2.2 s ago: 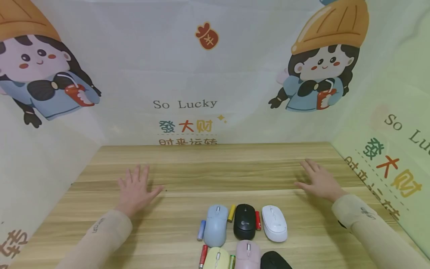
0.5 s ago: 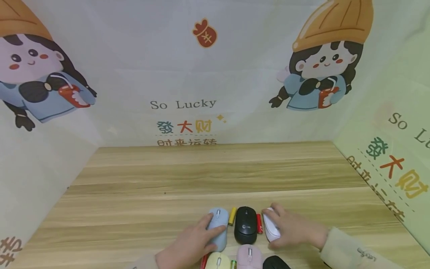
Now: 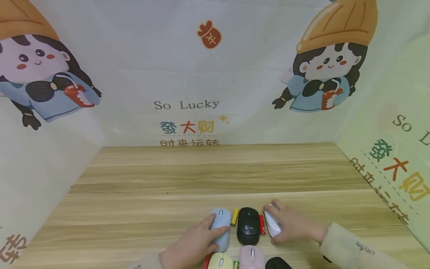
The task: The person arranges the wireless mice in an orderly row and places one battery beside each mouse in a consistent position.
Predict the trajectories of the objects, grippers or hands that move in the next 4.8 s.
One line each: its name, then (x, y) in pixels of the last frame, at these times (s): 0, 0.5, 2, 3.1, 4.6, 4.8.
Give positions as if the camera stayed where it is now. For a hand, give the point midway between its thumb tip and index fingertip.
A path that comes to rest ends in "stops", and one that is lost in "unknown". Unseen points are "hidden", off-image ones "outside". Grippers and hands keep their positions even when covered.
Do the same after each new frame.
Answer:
white wireless mouse: (274, 223) (267, 181) (264, 172) stops
black wireless mouse: (248, 226) (248, 226) (248, 226) (246, 226) (226, 175) (224, 174)
right hand: (258, 217) (252, 176) (248, 166) (231, 220) (214, 172) (212, 170)

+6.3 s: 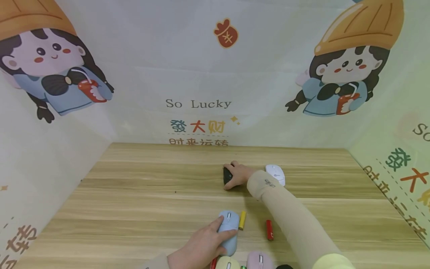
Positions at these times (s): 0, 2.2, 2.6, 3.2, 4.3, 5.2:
black wireless mouse: (284, 267) (279, 268) (283, 266) (284, 214) stops
left hand: (228, 235) (228, 234) (228, 233) (228, 234) (227, 225) (227, 219)
right hand: (218, 173) outside (268, 262) (270, 202) stops

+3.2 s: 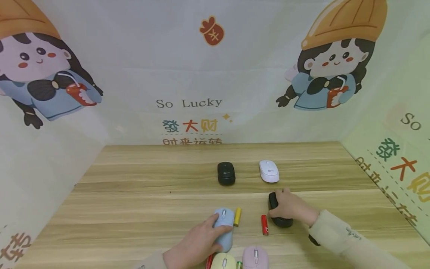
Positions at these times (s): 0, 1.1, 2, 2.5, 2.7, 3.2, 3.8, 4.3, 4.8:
light blue wireless mouse: (223, 229) (223, 229) (223, 230) (222, 229) (218, 217) (189, 177) (186, 173) stops
left hand: (223, 232) (222, 223) (222, 217) (221, 212) (216, 202) (188, 167) (185, 165) stops

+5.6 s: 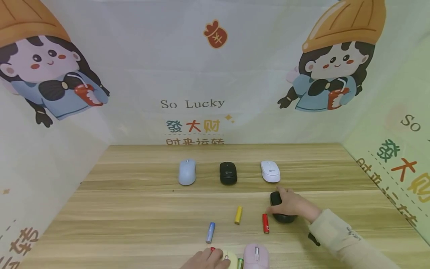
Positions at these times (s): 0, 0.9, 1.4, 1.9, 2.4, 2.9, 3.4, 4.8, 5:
pale yellow wireless mouse: (228, 262) (227, 263) (228, 264) (229, 260) (195, 211) (188, 210) stops
left hand: (223, 264) (228, 261) (228, 262) (227, 252) (195, 204) (187, 204) (188, 208) stops

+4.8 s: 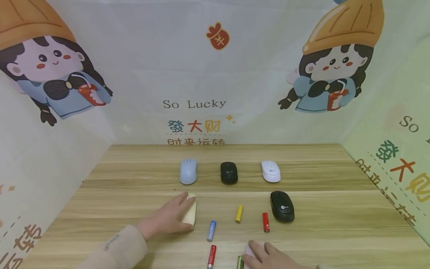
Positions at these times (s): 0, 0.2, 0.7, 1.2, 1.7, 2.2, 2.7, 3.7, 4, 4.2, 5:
pink wireless mouse: (254, 256) (254, 256) (253, 256) (253, 254) (229, 217) (231, 213) (233, 216) (232, 213) stops
right hand: (236, 263) (235, 263) (234, 262) (234, 258) (218, 215) (220, 211) (222, 214) (223, 197) (249, 193) (261, 212) (262, 220)

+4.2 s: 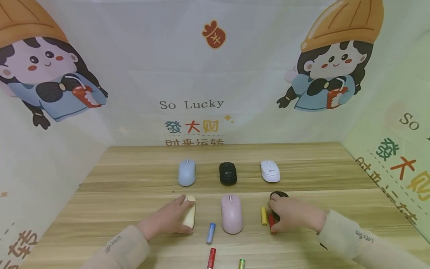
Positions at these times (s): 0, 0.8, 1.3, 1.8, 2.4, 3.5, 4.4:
red battery: (271, 223) (272, 227) (272, 227) (284, 179) (287, 171) stops
right hand: (261, 213) (262, 221) (261, 220) (272, 178) (275, 169) (273, 163) unknown

